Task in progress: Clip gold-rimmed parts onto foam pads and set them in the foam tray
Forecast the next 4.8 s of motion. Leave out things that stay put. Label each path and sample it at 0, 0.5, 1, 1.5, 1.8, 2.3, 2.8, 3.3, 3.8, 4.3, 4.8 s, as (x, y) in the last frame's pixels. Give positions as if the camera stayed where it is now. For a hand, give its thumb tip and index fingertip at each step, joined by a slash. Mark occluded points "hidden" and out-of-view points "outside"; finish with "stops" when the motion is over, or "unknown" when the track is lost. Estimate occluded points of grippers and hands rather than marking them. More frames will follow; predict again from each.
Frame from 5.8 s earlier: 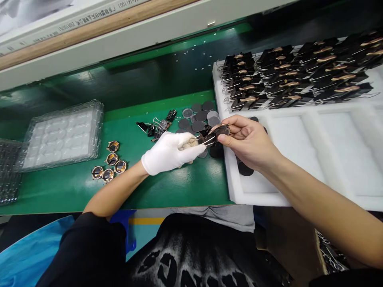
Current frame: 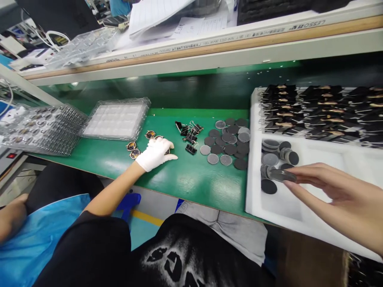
gold-rimmed round part: (166, 149) (207, 147) (234, 174) (229, 158) (213, 145) (218, 155) (230, 149) (230, 164) (229, 168) (238, 154) (249, 144)
dark round foam pad: hidden (219, 152) (253, 130) (256, 135) (217, 153) (219, 156) (230, 149) (231, 165) (229, 170) (237, 156) (249, 144)
black binder clip: (191, 149) (191, 149) (191, 149) (191, 149) (191, 149) (191, 149) (198, 146) (221, 151) (225, 155) (225, 159) (249, 134)
left hand: (175, 157)/(170, 147) (205, 140)/(211, 137) (243, 185)/(228, 163) (228, 161)/(230, 155) (212, 136)/(216, 134) (223, 155)/(219, 132) (202, 139)/(190, 143) (221, 159)/(202, 150) (222, 164)/(199, 157) (219, 164)/(199, 165) (199, 121)/(188, 122)

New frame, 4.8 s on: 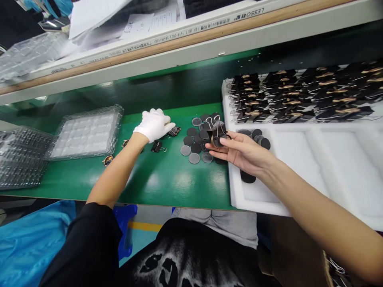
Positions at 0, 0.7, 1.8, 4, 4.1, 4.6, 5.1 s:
gold-rimmed round part: (220, 141) (217, 151) (222, 140) hidden hidden hidden hidden
dark round foam pad: (220, 142) (217, 153) (223, 142) hidden hidden hidden hidden
black binder clip: (219, 132) (221, 148) (229, 132) hidden hidden hidden hidden
black binder clip: (175, 132) (206, 144) (213, 142) hidden hidden hidden hidden
gold-rimmed round part: (137, 149) (137, 149) (137, 149) (138, 153) (140, 153) (191, 152) (218, 142)
dark round foam pad: hidden hidden hidden (248, 164) (251, 163) (205, 157) (220, 142)
left hand: (174, 123)/(164, 126) (205, 155)/(184, 150) (207, 151)/(195, 158) (142, 158)/(138, 150) (144, 158)/(138, 151) (193, 156)/(188, 144) (182, 138)/(175, 129)
right hand: (216, 140)/(214, 137) (211, 164)/(211, 149) (219, 139)/(222, 134) (256, 173)/(245, 158) (256, 171)/(247, 157) (206, 156)/(209, 144) (216, 138)/(215, 139)

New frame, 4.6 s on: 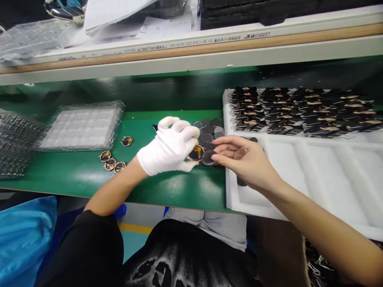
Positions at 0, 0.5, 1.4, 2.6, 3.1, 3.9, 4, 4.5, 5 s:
gold-rimmed round part: (195, 152) (224, 143) (225, 152) (227, 144) (231, 140) (214, 147) (213, 148) (229, 135) (228, 141)
dark round foam pad: (209, 158) (222, 146) (214, 157) (228, 151) (231, 144) (221, 152) (219, 153) (231, 137) (225, 145)
black binder clip: hidden hidden (205, 144) (219, 155) (237, 133) (228, 144) (227, 146) (240, 130) (232, 137)
black binder clip: hidden hidden (161, 128) (161, 128) (160, 129) (211, 139) (210, 141) (214, 147) (217, 147)
left hand: (196, 157)/(192, 144) (186, 139)/(179, 129) (196, 135)/(188, 148) (210, 157)/(193, 161) (164, 131)/(152, 138) (213, 151)/(195, 159) (215, 153)/(194, 160) (212, 155)/(194, 161) (212, 157)/(194, 161)
right hand: (210, 157)/(212, 146) (219, 142)/(217, 142) (218, 153)/(211, 150) (224, 148)/(220, 145) (231, 140)/(227, 139) (219, 152)/(221, 146) (217, 156)/(220, 147) (228, 137)/(230, 137) (221, 145)/(224, 139)

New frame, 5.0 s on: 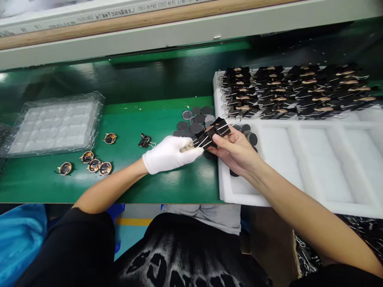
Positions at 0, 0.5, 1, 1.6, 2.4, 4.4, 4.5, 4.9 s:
gold-rimmed round part: (215, 135) (228, 167) outside (377, 102) hidden hidden hidden hidden
black binder clip: (222, 128) (238, 172) outside outside hidden hidden hidden hidden
black binder clip: (205, 141) (225, 169) outside (370, 102) hidden hidden hidden hidden
handful of black binder clips: hidden hidden hidden hidden outside outside outside (301, 209)
left hand: (202, 151)/(183, 156) (197, 161)/(194, 150) (199, 180)/(202, 172) (201, 174)/(203, 169) (360, 276)/(356, 255) (381, 221)/outside (382, 224)/outside unknown
right hand: (211, 137)/(214, 130) (228, 155)/(213, 152) outside (365, 106)/(362, 100) outside outside outside unknown

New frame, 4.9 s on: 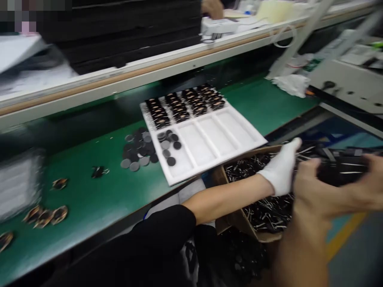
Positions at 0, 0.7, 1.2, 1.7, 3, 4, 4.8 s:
handful of black binder clips: (216, 170) (89, 166) (97, 175) (95, 179) stops
gold-rimmed round part: (59, 214) (59, 214) (59, 214) hidden (67, 195) (129, 159) (105, 147)
dark round foam pad: hidden hidden hidden hidden hidden (130, 159) (108, 149)

